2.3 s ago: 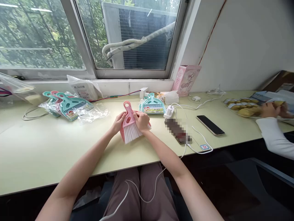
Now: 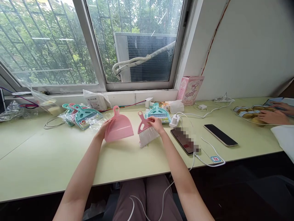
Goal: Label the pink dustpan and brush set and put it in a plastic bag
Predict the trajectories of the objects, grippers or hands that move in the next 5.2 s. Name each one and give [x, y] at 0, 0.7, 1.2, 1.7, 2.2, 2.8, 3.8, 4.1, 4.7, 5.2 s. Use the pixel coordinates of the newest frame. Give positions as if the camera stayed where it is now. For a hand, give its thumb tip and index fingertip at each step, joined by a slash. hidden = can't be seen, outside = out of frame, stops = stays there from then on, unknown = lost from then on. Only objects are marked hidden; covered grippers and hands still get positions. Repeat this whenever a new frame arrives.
pink dustpan: [119, 126] [136, 130] [137, 129] [137, 129] [138, 129] [135, 126] [119, 119] [119, 119] [121, 121] [131, 121]
pink hand brush: [146, 129] [137, 128] [137, 128] [137, 128] [139, 126] [135, 126] [118, 119] [118, 119] [121, 121] [130, 121]
printed label card: [144, 145] hidden hidden hidden hidden hidden [135, 135] [135, 134] [135, 136] [137, 126]
left hand: [113, 120]/[114, 121] [137, 129]/[137, 122] [135, 128]/[135, 121] [135, 128]/[135, 121] [138, 128]/[137, 120] [134, 129]/[134, 123] [117, 120]/[114, 116] [117, 122]/[115, 118] [120, 124]/[117, 119] [128, 125]/[128, 118]
right hand: [146, 122]/[146, 120] [141, 121]/[142, 117] [139, 122]/[139, 121] [139, 121]/[139, 120] [140, 119]/[140, 121] [143, 117]/[139, 115] [141, 135]/[141, 134] [141, 130]/[143, 130] [142, 136]/[140, 132] [141, 122]/[144, 123]

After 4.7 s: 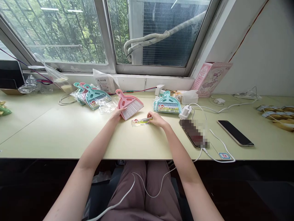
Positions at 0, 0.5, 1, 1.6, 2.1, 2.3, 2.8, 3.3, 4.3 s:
pink dustpan: [129, 105] [139, 106] [141, 108] [142, 108] [142, 107] [141, 107] [143, 106] stops
pink hand brush: [129, 105] [138, 106] [141, 107] [142, 107] [141, 106] [140, 105] [142, 105] stops
printed label card: [141, 122] [145, 111] [145, 114] [145, 114] [144, 113] [143, 111] [146, 112] [146, 112] [148, 110]
left hand: [128, 108]/[125, 103] [136, 110]/[137, 103] [141, 113]/[141, 104] [141, 116]/[141, 105] [140, 115]/[139, 105] [140, 113]/[137, 102] [141, 114]/[139, 101] [141, 114]/[139, 102] [131, 104]/[134, 106]
right hand: [148, 122]/[147, 119] [150, 109]/[152, 109] [149, 110]/[152, 110] [150, 110]/[152, 112] [151, 111]/[155, 117] [152, 107]/[151, 119] [148, 109]/[148, 110] [148, 110]/[147, 110] [150, 109]/[150, 108]

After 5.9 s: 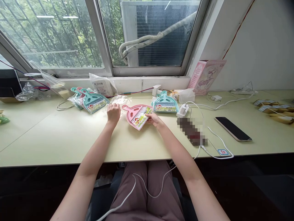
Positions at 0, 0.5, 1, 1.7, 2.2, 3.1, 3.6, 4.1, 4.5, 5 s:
pink dustpan: [138, 116] [136, 117] [139, 106] [143, 103] [140, 105] [137, 105] [125, 116] [138, 105] [141, 105] [147, 100]
pink hand brush: [136, 115] [135, 115] [138, 104] [142, 102] [139, 104] [136, 103] [123, 115] [136, 103] [140, 103] [146, 98]
printed label card: [142, 119] [140, 120] [142, 112] [145, 109] [143, 111] [140, 112] [130, 122] [140, 111] [144, 111] [150, 107]
clear plastic bag: [118, 104] [123, 99] [132, 88] [135, 94] [131, 100] [123, 95] [129, 99] [136, 103] [140, 105] [148, 101]
left hand: [119, 108]/[120, 107] [126, 108]/[129, 109] [126, 103]/[114, 94] [130, 107]/[132, 107] [123, 105]/[128, 102] [118, 101]/[129, 101] unknown
right hand: [145, 116]/[144, 114] [142, 116]/[141, 115] [145, 110]/[146, 110] [148, 109]/[148, 107] [145, 109]/[145, 109] [143, 109]/[143, 109] [133, 117]/[132, 118] [144, 111]/[144, 109] [147, 110]/[147, 109] [152, 106]/[152, 103]

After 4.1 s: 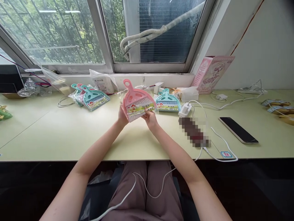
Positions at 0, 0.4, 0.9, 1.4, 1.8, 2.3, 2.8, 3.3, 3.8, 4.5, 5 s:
pink dustpan: [138, 103] [142, 102] [148, 98] [144, 103] [145, 103] [144, 103] [143, 103] [131, 101] [134, 105] [141, 105] [141, 105]
pink hand brush: [137, 101] [141, 101] [147, 96] [142, 101] [144, 101] [143, 101] [142, 101] [130, 99] [134, 103] [140, 103] [140, 103]
printed label card: [140, 109] [144, 109] [150, 105] [147, 109] [149, 109] [147, 109] [145, 109] [133, 106] [136, 110] [143, 110] [143, 110]
clear plastic bag: [136, 101] [140, 103] [148, 100] [144, 103] [145, 103] [144, 104] [143, 105] [131, 105] [134, 108] [141, 107] [141, 107]
left hand: [127, 100]/[136, 100] [139, 109]/[136, 100] [144, 113]/[146, 106] [142, 112]/[141, 104] [144, 115]/[143, 108] [143, 114]/[142, 109] [141, 114]/[140, 108] [128, 110]/[128, 100] [130, 113]/[133, 104] [137, 115]/[139, 109] [137, 114]/[139, 108]
right hand: [144, 109]/[144, 107] [147, 109]/[147, 107] [153, 104]/[153, 100] [149, 107]/[150, 105] [150, 106]/[151, 105] [151, 106]/[150, 105] [157, 104]/[149, 106] [156, 109]/[152, 101] [149, 106]/[149, 107] [156, 103]/[154, 105] [153, 105]/[152, 106]

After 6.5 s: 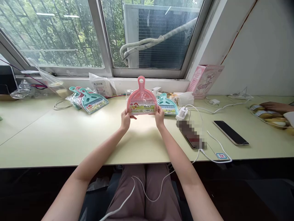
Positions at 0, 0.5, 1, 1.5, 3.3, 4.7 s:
pink hand brush: [142, 98] [143, 101] [141, 102] [142, 103] [137, 102] [137, 102]
left hand: [132, 107]/[134, 110] [134, 109]/[134, 108] [134, 110]/[136, 111] [135, 110]/[137, 113] [123, 102]/[116, 97] [95, 109]/[93, 107]
right hand: [155, 106]/[152, 107] [148, 110]/[152, 106] [149, 109]/[150, 113] unknown

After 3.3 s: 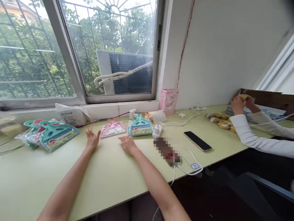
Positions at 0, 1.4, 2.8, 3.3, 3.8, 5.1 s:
bagged teal dustpan and brush set: [58, 136] [63, 138] [114, 139] [111, 137] [105, 134] [113, 139]
left hand: [96, 130]/[88, 126] [59, 144]/[56, 143] [107, 140]/[110, 139] [105, 138]/[106, 136] [99, 137]/[98, 135] [86, 134]/[96, 132]
right hand: [120, 144]/[118, 139] [122, 145]/[118, 143] [117, 149]/[111, 145] [116, 146]/[115, 147] [116, 146]/[114, 146] [121, 139]/[122, 136]

